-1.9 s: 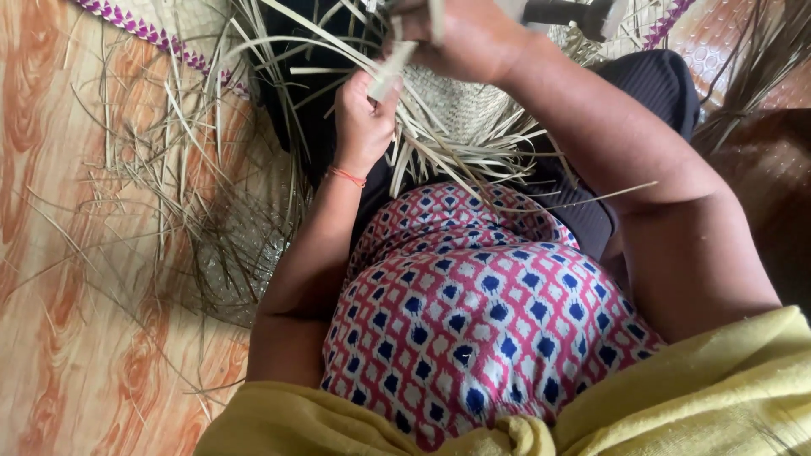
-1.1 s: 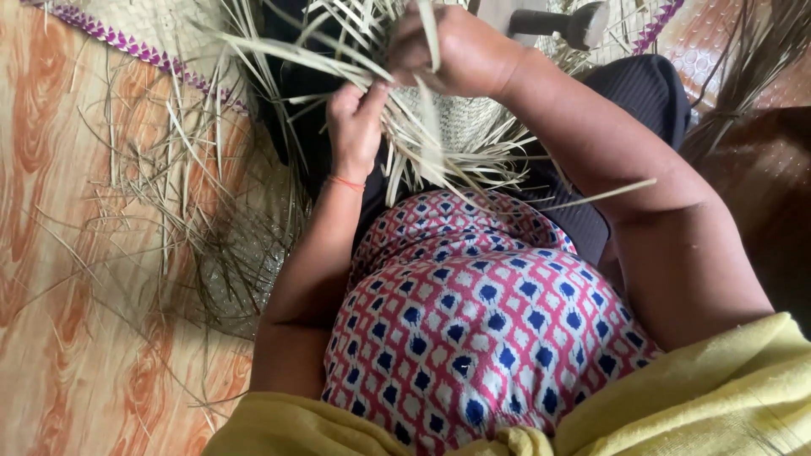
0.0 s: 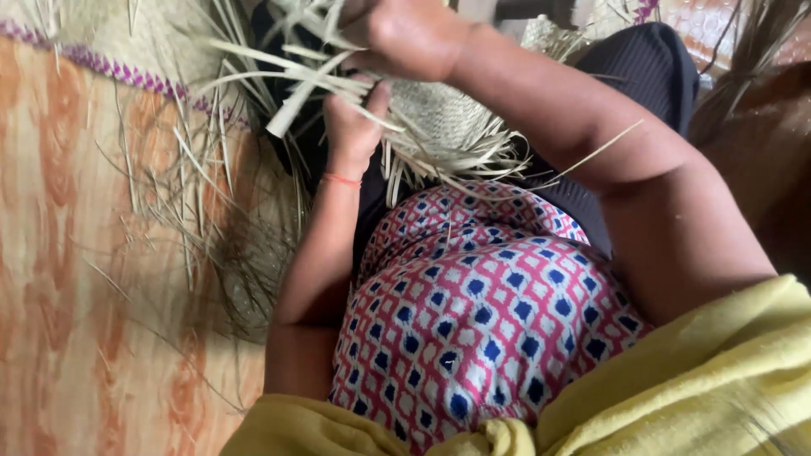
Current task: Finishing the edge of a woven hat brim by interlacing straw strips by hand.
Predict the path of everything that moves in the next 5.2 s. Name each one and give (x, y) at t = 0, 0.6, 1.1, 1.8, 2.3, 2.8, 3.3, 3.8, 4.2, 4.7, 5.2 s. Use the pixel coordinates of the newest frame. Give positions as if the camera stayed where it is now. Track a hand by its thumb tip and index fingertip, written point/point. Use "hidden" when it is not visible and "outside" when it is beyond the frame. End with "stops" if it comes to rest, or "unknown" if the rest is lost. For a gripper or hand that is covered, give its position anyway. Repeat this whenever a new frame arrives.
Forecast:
woven straw hat: (444, 108) (445, 98) (446, 96) (443, 95) (436, 91) (420, 18) (431, 91) (444, 93) (444, 95) (449, 97) (424, 90)
left hand: (385, 86)/(379, 81) (386, 75)/(387, 71) (375, 72)/(376, 59) (387, 73)/(385, 67) (394, 65)/(390, 74) (397, 71)/(401, 65) (395, 76)/(382, 63) (399, 74)/(389, 67) (400, 78)/(388, 74) (395, 71)/(383, 63) (389, 62)/(344, 16)
right hand: (359, 62)/(372, 43) (399, 69)/(388, 64) (390, 57)/(384, 53) (380, 53)/(386, 41) (408, 51)/(396, 44) (398, 79)/(396, 64) (405, 40)/(389, 36) (388, 66)/(379, 55) (397, 59)/(376, 57) (396, 40)/(398, 35) (401, 40)/(405, 42)

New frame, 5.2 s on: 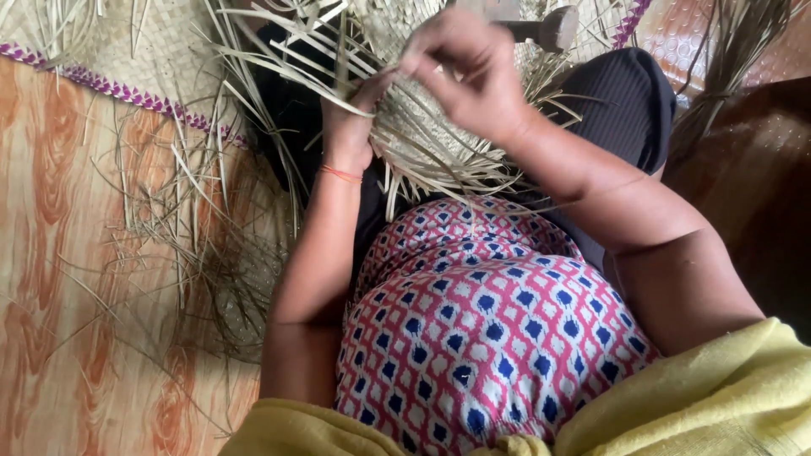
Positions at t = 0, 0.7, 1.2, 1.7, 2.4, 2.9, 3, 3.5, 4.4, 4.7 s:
woven straw hat: (424, 108) (437, 50) (434, 86) (432, 89) (438, 127) (435, 125) (435, 125) (428, 129) (431, 124) (434, 121)
round weight with handle: (517, 28) (517, 28) (517, 28) (476, 33) (497, 38) stops
left hand: (390, 80)/(347, 36) (407, 97)/(396, 107) (376, 107)/(360, 128) (364, 112)/(370, 112) (369, 123)/(374, 124) (368, 119)/(369, 117) (365, 120)/(370, 111) (372, 116)/(374, 111) (376, 110)/(374, 120) (365, 101)/(374, 101)
right hand: (402, 61)/(406, 64) (408, 121)/(410, 120) (363, 181)/(347, 170) (492, 19)/(502, 9) (371, 107)/(386, 88) (366, 112)/(353, 99) (364, 110)/(356, 95) (378, 101)/(369, 95) (362, 83)/(360, 70) (376, 95)/(366, 83)

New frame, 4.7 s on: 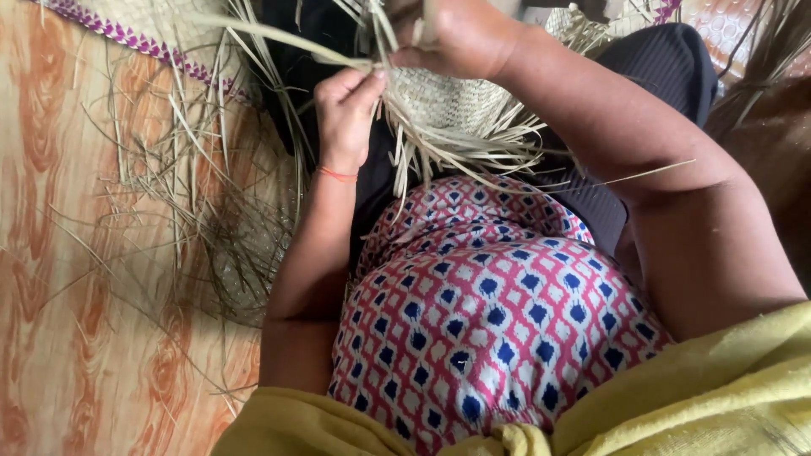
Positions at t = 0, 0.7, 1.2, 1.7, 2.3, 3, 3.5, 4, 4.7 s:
woven straw hat: (454, 99) (456, 96) (460, 97) (457, 87) (458, 87) (460, 90) (458, 88) (444, 102) (454, 55)
left hand: (382, 74)/(391, 74) (396, 68)/(385, 94) (385, 67)/(385, 82) (393, 58)/(390, 54) (402, 56)/(398, 46) (405, 49)/(400, 44) (388, 56)/(389, 45) (409, 40)/(392, 35) (359, 13)/(400, 21)
right hand: (394, 67)/(384, 54) (381, 26)/(375, 16) (421, 60)/(401, 61) (384, 34)/(389, 25) (393, 29)/(394, 28) (419, 42)/(411, 44) (397, 42)/(403, 25) (456, 79)/(420, 61) (466, 157)/(415, 153)

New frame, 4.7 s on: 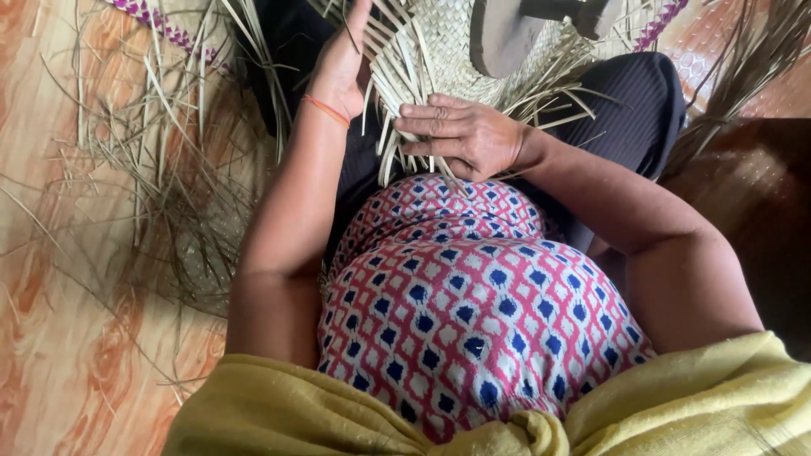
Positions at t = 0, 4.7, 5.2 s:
woven straw hat: (454, 57) (301, 59) (301, 59)
left hand: (366, 1)/(403, 17) (189, 153)/(198, 156) (167, 149)/(153, 131)

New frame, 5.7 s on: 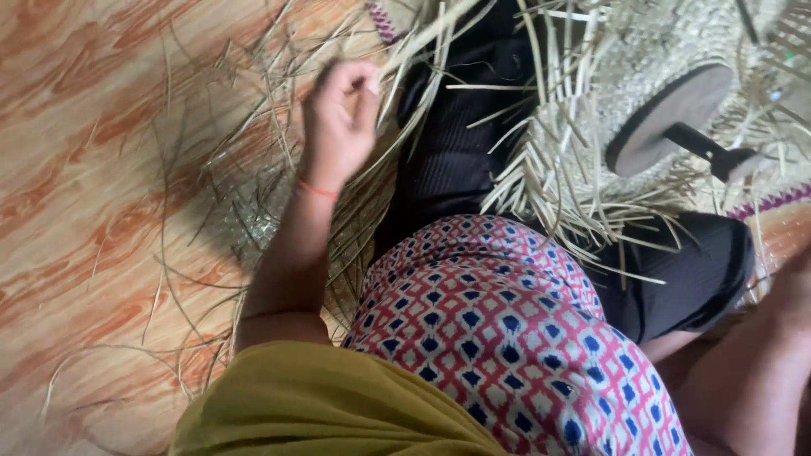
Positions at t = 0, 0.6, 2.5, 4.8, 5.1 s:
long straw strip: (412, 44) (571, 165) (492, 80) (634, 97) (662, 160)
left hand: (377, 80)/(380, 73) (551, 171)/(553, 166) (441, 100)/(447, 93) (476, 20)/(493, 8) outside

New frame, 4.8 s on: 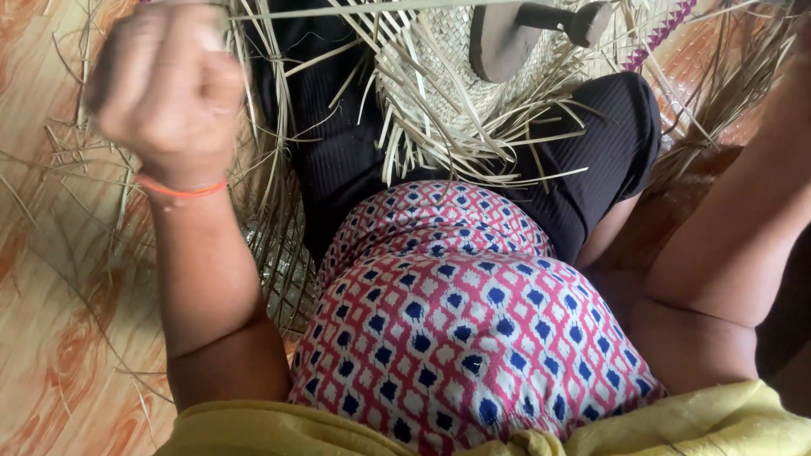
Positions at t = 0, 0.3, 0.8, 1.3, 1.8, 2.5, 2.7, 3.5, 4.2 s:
woven straw hat: (463, 76) (463, 76) (463, 76) (463, 76) (463, 76) (463, 76) (463, 76) (464, 74) (461, 97)
long straw strip: (418, 6) (527, 36) (543, 42) (611, 46) (521, 50) (449, 29) (448, 27) (416, 21) (403, 38)
left hand: (188, 21)/outside (54, 37)/outside (427, 113)/(433, 122) (392, 128)/(391, 145) unknown

